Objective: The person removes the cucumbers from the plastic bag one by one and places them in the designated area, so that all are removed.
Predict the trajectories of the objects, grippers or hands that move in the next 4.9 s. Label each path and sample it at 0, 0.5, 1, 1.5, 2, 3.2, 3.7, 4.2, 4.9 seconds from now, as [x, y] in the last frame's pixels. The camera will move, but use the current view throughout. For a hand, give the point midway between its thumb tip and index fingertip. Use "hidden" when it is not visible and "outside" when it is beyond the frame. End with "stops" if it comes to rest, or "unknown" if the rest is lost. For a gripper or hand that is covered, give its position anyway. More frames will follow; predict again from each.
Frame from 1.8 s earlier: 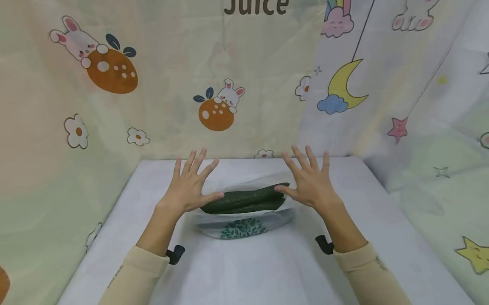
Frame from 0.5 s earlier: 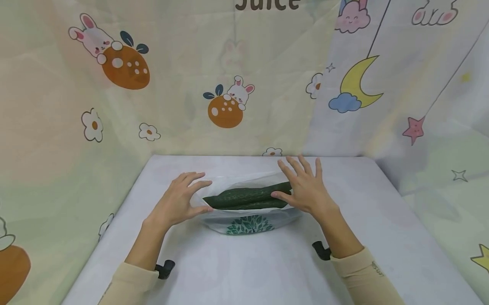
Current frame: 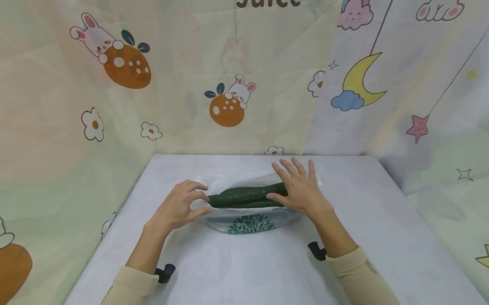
long dark green cucumber: [254, 194] [254, 194] [254, 194] [253, 195] [252, 194] [255, 158] [290, 153] [335, 170] [373, 200]
left hand: [210, 209] [209, 212] [208, 219] [208, 224] [206, 224] [208, 222] stops

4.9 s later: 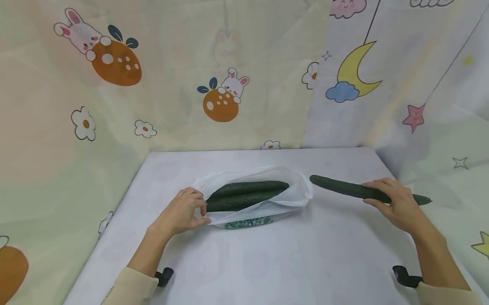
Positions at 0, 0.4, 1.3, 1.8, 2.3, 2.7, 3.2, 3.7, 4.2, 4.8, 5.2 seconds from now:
long dark green cucumber: [368, 192] [369, 198] [374, 219] [376, 228] [373, 231] stops
right hand: [368, 196] [368, 202] [376, 222] [378, 230] [378, 234] [374, 233] [368, 231] [357, 223] [349, 213] [336, 189] [320, 184]

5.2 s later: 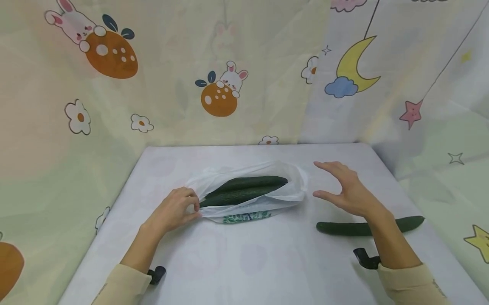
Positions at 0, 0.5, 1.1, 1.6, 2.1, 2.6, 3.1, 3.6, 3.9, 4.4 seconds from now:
right hand: [319, 180] [318, 172] [290, 171] [264, 176] [250, 183] [246, 188] [247, 192] [247, 196] [246, 197] [249, 191]

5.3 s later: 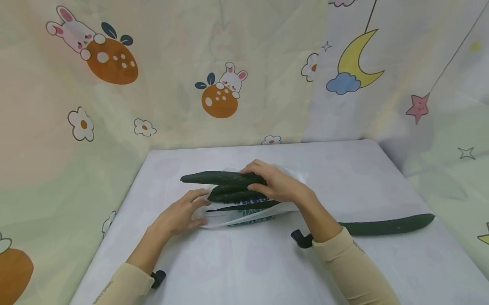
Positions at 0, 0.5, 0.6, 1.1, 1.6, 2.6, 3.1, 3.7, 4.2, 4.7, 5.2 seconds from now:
tapered dark green cucumber: [235, 180] [231, 174] [230, 174] [222, 163] [230, 129] [317, 145] [331, 173] [359, 193] [360, 205] [365, 208] [364, 209]
right hand: [246, 182] [243, 178] [242, 178] [239, 168] [254, 140] [328, 150] [340, 176] [365, 196] [366, 207] [368, 210] [364, 210]

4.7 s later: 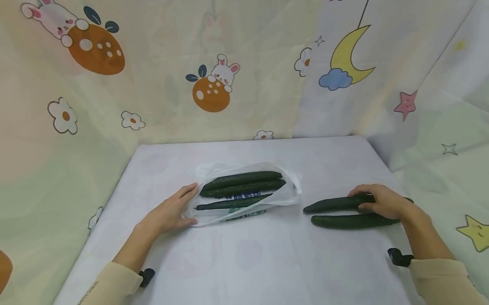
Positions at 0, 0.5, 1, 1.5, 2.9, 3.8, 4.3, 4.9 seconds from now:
right hand: [357, 204] [353, 204] [342, 187] [324, 177] [263, 158] [224, 175] [229, 182] [235, 184]

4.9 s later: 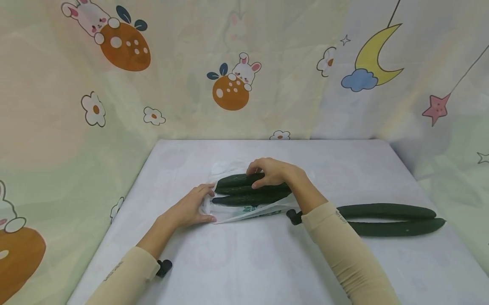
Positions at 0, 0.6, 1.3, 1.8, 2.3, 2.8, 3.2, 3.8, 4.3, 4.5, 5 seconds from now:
shorter dark green cucumber: [254, 180] [252, 181] [255, 185] [254, 181] [248, 178] [245, 166] [246, 161] [261, 134] [300, 131] [313, 137] [338, 151]
right hand: [251, 183] [253, 183] [254, 187] [251, 182] [247, 179] [246, 168] [248, 162] [263, 138] [301, 134] [314, 140] [341, 154]

